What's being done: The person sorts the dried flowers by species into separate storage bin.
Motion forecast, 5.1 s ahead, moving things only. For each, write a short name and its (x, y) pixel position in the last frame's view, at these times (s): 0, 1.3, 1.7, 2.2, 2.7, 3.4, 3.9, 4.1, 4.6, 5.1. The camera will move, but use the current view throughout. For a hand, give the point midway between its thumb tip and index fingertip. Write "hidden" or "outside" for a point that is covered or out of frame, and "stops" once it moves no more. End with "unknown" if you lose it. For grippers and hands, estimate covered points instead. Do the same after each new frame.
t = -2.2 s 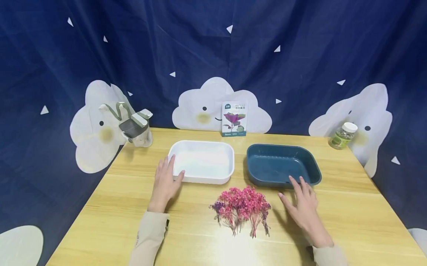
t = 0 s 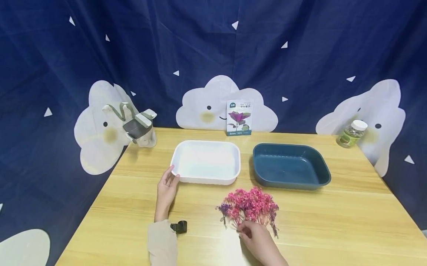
small pink dried flower sprig: (234, 208) (235, 207) (235, 205) (236, 203) (237, 203) (236, 204) (236, 201) (236, 199) (236, 190) (235, 179)
right hand: (237, 235) (239, 232) (240, 228) (240, 226) (243, 225) (243, 224) (242, 223) (241, 222) (238, 215) (236, 205)

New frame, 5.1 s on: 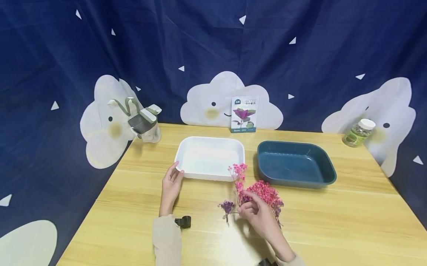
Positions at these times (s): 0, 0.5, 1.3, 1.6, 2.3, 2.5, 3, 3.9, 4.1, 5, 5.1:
small pink dried flower sprig: (239, 177) (235, 169) (234, 155) (233, 152) (232, 149) (230, 149) (216, 164) stops
right hand: (240, 202) (239, 191) (235, 175) (234, 172) (231, 166) (230, 165) (230, 165) (237, 175) (240, 180) (255, 205) (257, 209)

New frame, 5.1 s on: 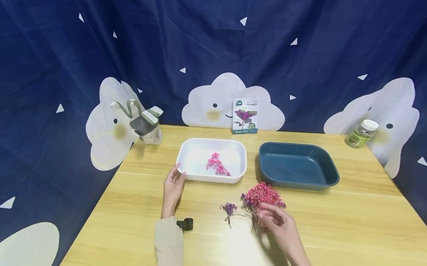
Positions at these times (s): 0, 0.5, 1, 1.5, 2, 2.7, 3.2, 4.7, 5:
large pink dried flower bunch: (268, 197) (268, 197) (268, 197) (268, 202) (266, 200) (265, 199) (264, 200) (264, 193) (260, 186)
right hand: (259, 211) (267, 221) (265, 224) (266, 225) (266, 227) (267, 226) (266, 224) (267, 215) (262, 209)

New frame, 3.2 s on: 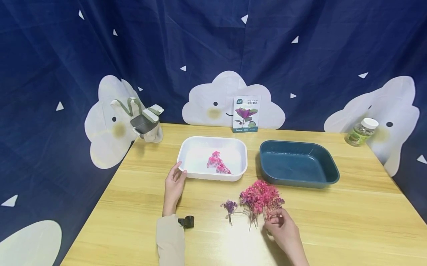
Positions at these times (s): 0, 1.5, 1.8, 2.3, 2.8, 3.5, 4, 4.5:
large pink dried flower bunch: (266, 197) (266, 189) (262, 182) (259, 175) (250, 162) (241, 154) (239, 153) (237, 150)
right hand: (267, 222) (267, 213) (263, 207) (259, 201) (250, 187) (244, 177) (243, 176) (241, 171)

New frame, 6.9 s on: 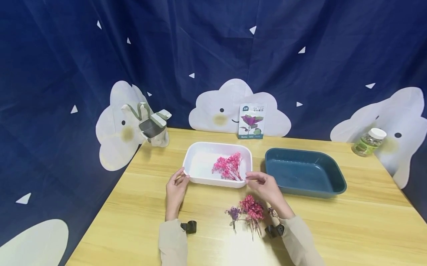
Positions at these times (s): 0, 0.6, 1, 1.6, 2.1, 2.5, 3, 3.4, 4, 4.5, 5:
medium pink dried flower bunch: (252, 209) (252, 209) (252, 209) (252, 209) (252, 209) (252, 209) (250, 207) (249, 207) (252, 205) (258, 194) (251, 178)
right hand: (246, 179) (253, 199) (255, 214) (255, 223) (255, 229) (254, 228) (252, 228) (248, 229) (252, 226) (255, 214) (250, 197)

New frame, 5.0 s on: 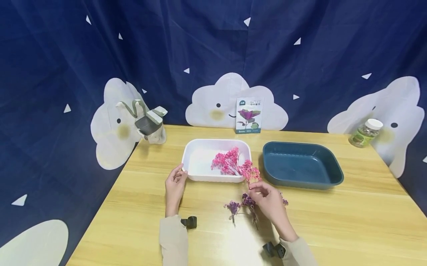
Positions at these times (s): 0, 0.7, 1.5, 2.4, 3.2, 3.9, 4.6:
medium pink dried flower bunch: (250, 173) (239, 158) (229, 154) (221, 163) stops
left hand: (183, 169) (183, 169) (183, 169) (183, 170) (183, 170) (183, 170) (200, 177)
right hand: (248, 192) (238, 173) (233, 165) (244, 174) (300, 173) (341, 180) (341, 181)

